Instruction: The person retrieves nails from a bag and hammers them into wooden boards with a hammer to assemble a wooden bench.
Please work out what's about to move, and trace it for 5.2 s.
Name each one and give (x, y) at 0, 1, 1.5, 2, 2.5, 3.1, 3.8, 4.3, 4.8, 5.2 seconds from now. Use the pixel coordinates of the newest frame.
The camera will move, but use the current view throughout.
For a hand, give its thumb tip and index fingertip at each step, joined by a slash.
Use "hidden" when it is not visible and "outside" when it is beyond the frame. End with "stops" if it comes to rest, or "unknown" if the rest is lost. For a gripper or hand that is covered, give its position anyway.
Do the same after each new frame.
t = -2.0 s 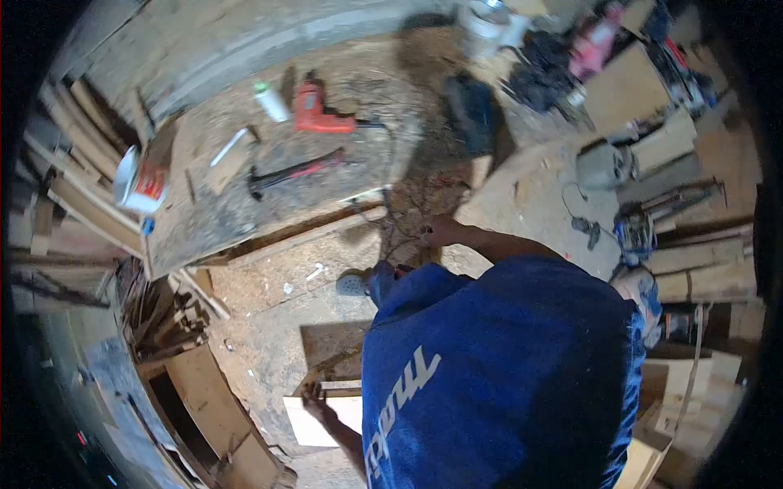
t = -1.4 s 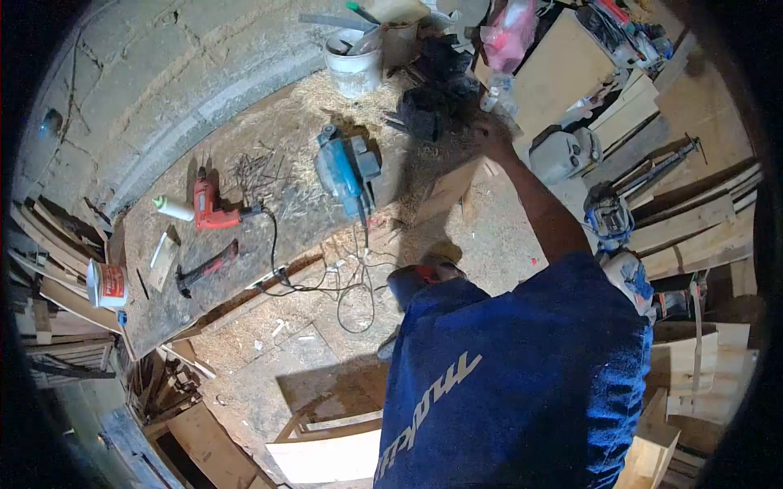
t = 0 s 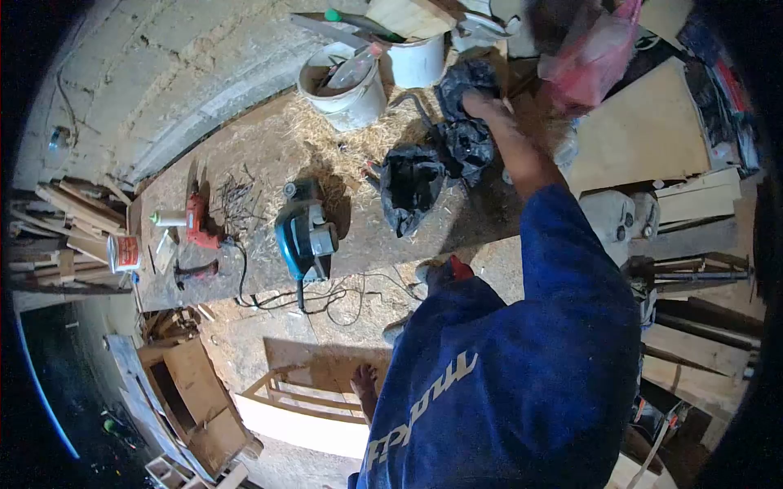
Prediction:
claw hammer with red and black handle: (196, 271) (196, 271) (196, 271) (196, 271) (196, 271) (196, 271) (196, 271) (219, 368) (246, 392) (246, 391)
pale wooden bench top board: (312, 430) (312, 430) (312, 430) (312, 430) (312, 430) (312, 430) (312, 430) (312, 430) (309, 410) (296, 415)
small bunch of metal nails: hidden (493, 71) (346, 216) (290, 335) (280, 398) (265, 413) hidden hidden hidden hidden
metal nail: hidden hidden hidden hidden hidden hidden (236, 427) (256, 434) hidden hidden
left hand: (365, 364)/(368, 362) (358, 345)/(358, 343) (308, 279)/(326, 244) (288, 325)/(292, 325) (274, 384)/(272, 384) (264, 409)/(275, 407) (232, 427)/(233, 424) (253, 432)/(257, 435) (257, 428)/(260, 428) unknown
right hand: (472, 97)/(470, 93) (491, 70)/(485, 67) (352, 208)/(346, 200) (311, 339)/(285, 342) (283, 412)/(275, 418) (262, 418)/(257, 416) (201, 266)/(191, 256) (224, 374)/(226, 369) (249, 398)/(253, 393) (248, 398)/(252, 393)

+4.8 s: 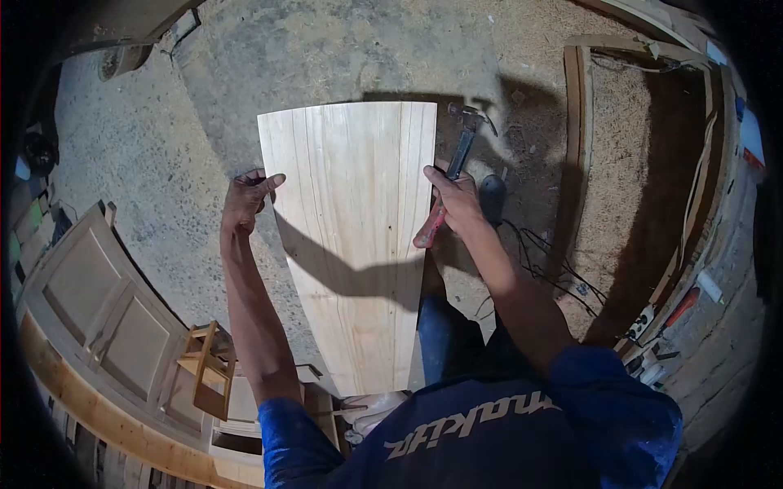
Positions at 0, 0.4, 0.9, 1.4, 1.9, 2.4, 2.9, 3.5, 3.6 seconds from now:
claw hammer with red and black handle: (451, 171) (453, 170) (465, 179) (535, 153) (520, 122) (547, 149) (539, 169) (516, 157) (502, 154)
metal nail: hidden hidden hidden (378, 139) (399, 122) (407, 128) (415, 124) stops
right hand: (424, 171)/(425, 164) (425, 169)/(426, 164) (445, 164)/(443, 163) (526, 160)/(526, 150) (518, 131)/(512, 111) (544, 155)/(539, 132) (531, 174)/(535, 148) (517, 160)/(514, 138) (508, 152)/(497, 128)

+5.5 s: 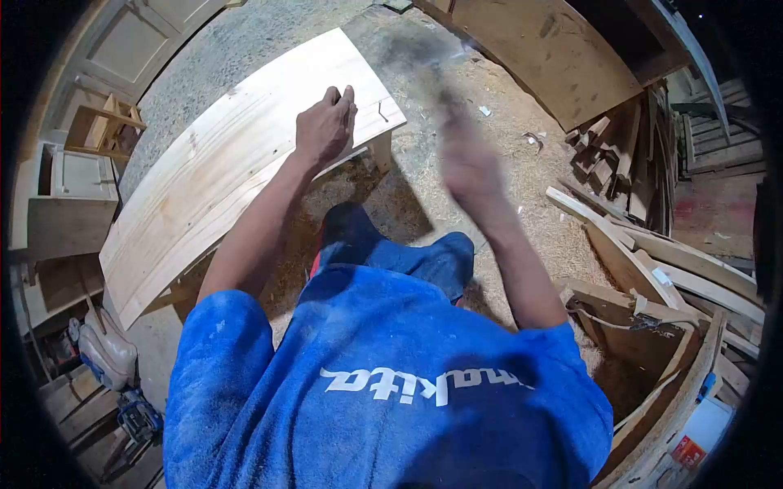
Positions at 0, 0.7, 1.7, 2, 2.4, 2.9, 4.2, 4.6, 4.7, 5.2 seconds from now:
claw hammer with red and black handle: (447, 104) (635, 101) (457, 185) (473, 154) (429, 102) (407, 62) (349, 44) (356, 45) (348, 13) (352, 24)
metal nail: hidden hidden hidden (411, 159) (300, 29) (308, 19) (298, 31) (298, 31) (298, 31) hidden
left hand: (353, 110)/(353, 92) (353, 107)/(351, 91) (439, 172)/(456, 192) (420, 160)/(422, 159) (318, 41)/(319, 39) (326, 36)/(321, 34) (302, 46)/(303, 45) stops
right hand: (475, 143)/(487, 119) (496, 131)/(486, 113) (435, 205)/(441, 194) (435, 164)/(437, 168) (409, 101)/(411, 107) (400, 72)/(406, 60) (355, 33)/(350, 17) (373, 38)/(371, 21) (358, 19)/(356, 1) (360, 52)/(358, 28)

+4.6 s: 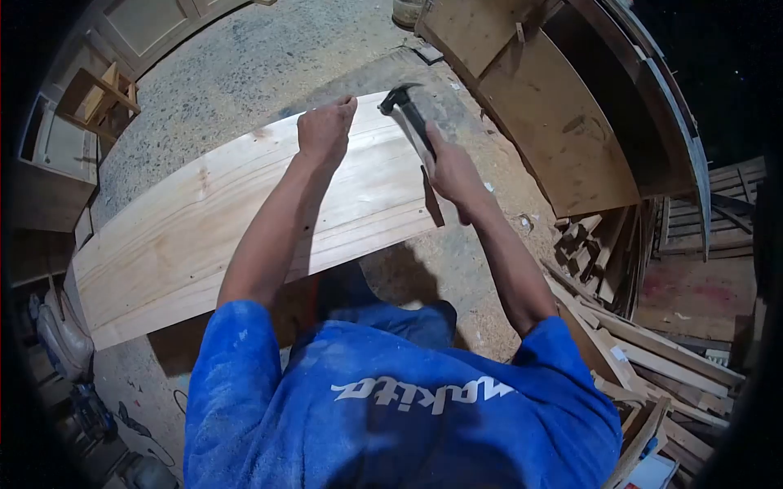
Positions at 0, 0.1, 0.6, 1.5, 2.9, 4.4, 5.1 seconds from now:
claw hammer with red and black handle: (425, 141) (434, 109) (424, 111) (358, 319) (73, 253) (87, 247) (87, 245)
pale wooden bench top board: (239, 220) (239, 220) (239, 220) (239, 220) (103, 296) (95, 303) (86, 299)
left hand: (354, 113)/(354, 106) (355, 116)/(354, 110) (353, 112)/(351, 104) (362, 354)/(351, 334) (102, 348)/(109, 347) (104, 345)/(113, 348) (108, 347)/(122, 351)
right hand: (446, 142)/(446, 117) (443, 123)/(446, 97) (425, 149)/(429, 118) (362, 340)/(357, 339) (75, 265)/(80, 263) (88, 260)/(92, 255) (88, 262)/(93, 255)

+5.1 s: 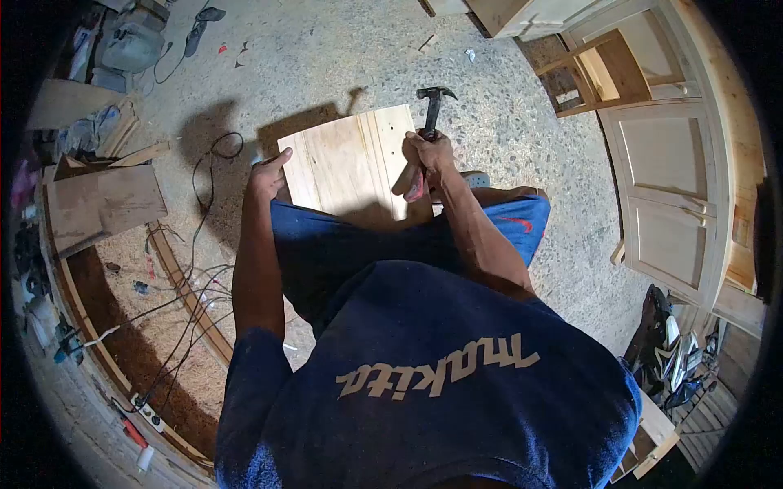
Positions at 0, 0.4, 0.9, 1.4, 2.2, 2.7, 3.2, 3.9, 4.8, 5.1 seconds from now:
claw hammer with red and black handle: (428, 134) (428, 136) (458, 146) (477, 150) (460, 125) (450, 125) (432, 139) (580, 92) (475, 140) (447, 146)
left hand: (290, 150)/(288, 155) (289, 152)/(289, 154) (307, 135)/(306, 133) (391, 115)/(389, 114) (384, 122)/(389, 113) (388, 119)/(390, 117) (389, 122)/(389, 119) (361, 131)/(366, 109) (361, 136)/(365, 115) (366, 124)/(365, 106)
right hand: (406, 134)/(413, 139) (405, 134)/(413, 138) (438, 148)/(442, 150) (463, 170)/(473, 174) (452, 155)/(469, 108) (447, 157)/(454, 111) (445, 165)/(442, 124) (508, 123)/(509, 104) (447, 158)/(451, 124) (442, 169)/(446, 153)

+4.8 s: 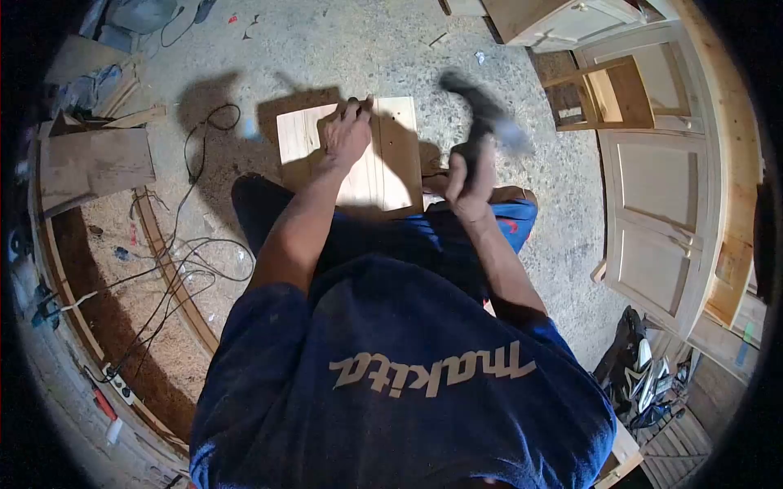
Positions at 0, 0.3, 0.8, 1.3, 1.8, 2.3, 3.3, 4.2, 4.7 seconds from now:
claw hammer with red and black handle: (477, 141) (449, 143) (403, 150) (372, 153) (357, 138) (309, 130) (281, 113) (358, 130) (182, 117)
metal nail: hidden hidden (388, 181) (277, 128) (283, 125) (284, 127) hidden hidden hidden
left hand: (362, 122)/(369, 102) (369, 111)/(370, 92) (384, 183)/(382, 174) (280, 135)/(277, 128) (283, 128)/(282, 124) (284, 130)/(282, 123) (322, 173)/(315, 153) (303, 146)/(293, 138) (284, 140)/(278, 141)
right hand: (447, 154)/(456, 121) (440, 165)/(446, 149) (389, 181)/(402, 187) (366, 178)/(378, 174) (359, 159)/(368, 152) (329, 151)/(310, 116) (292, 140)/(286, 99) (361, 161)/(362, 133) (192, 138)/(184, 115)

